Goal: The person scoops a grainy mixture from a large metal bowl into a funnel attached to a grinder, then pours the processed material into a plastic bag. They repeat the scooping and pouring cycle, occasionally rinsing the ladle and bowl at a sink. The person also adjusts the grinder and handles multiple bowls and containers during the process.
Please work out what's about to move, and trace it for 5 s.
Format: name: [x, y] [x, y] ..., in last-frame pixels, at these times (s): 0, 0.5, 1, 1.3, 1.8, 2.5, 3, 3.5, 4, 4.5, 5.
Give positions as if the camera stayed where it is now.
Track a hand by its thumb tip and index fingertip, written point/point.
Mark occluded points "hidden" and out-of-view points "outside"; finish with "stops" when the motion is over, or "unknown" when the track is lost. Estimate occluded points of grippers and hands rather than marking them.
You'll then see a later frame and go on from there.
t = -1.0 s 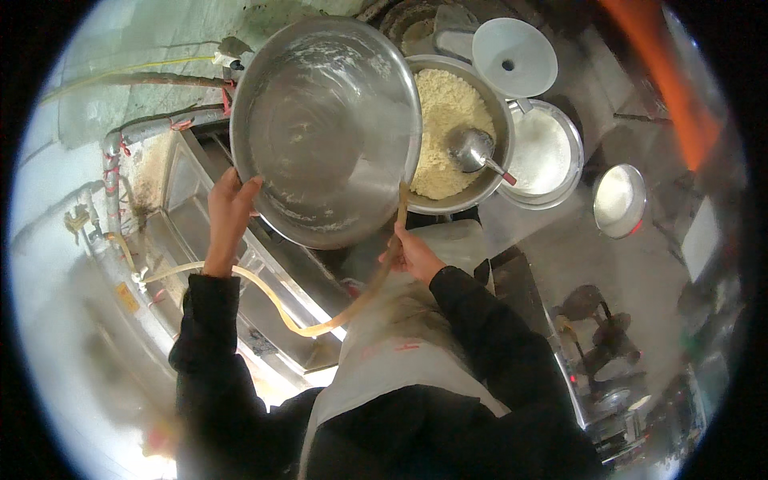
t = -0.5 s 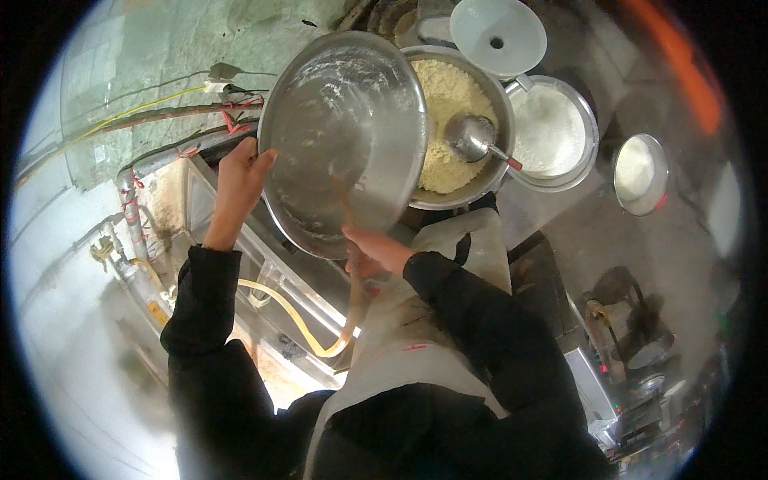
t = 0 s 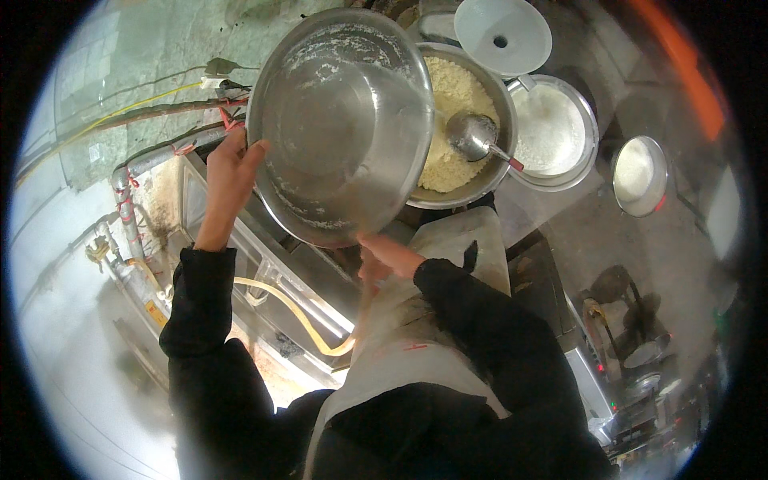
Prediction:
large steel basin: [340, 127] [339, 142] [354, 153] [358, 155] [342, 154] [332, 154] [339, 156] [336, 155] [337, 155] [341, 149] [331, 151]
yellow rubber hose: [356, 332] [360, 319] [365, 325] [367, 324] [367, 315] [374, 314] [370, 328] [365, 311] [376, 321] stops
left hand: [262, 145]/[245, 157] [258, 135]/[252, 125] [273, 135]/[269, 118] [278, 134]/[275, 121] [263, 123]/[260, 108] [253, 101]/[258, 93] [263, 133]/[259, 120] [262, 122]/[256, 108] [258, 111]/[257, 100] [270, 162]/[261, 140] [255, 133]/[250, 110]
right hand: [360, 234]/[361, 250] [408, 218]/[403, 235] [389, 230]/[384, 242] [382, 234]/[379, 251] [357, 219]/[355, 229] [404, 215]/[401, 222] [377, 240]/[376, 250] [339, 219]/[344, 230] [407, 224]/[404, 235] [377, 236]/[375, 249] [372, 231]/[372, 243]

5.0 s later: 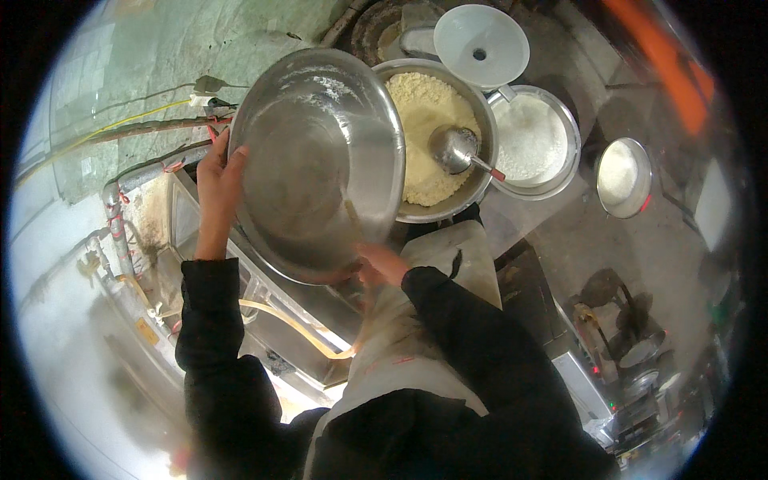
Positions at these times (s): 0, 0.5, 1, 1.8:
left hand: [244, 148]/[239, 126] [240, 168]/[229, 146] [239, 170]/[234, 149] [238, 179]/[227, 159]
right hand: [357, 245]/[358, 257] [369, 243]/[367, 254] [329, 240]/[331, 253] [365, 248]/[363, 260]

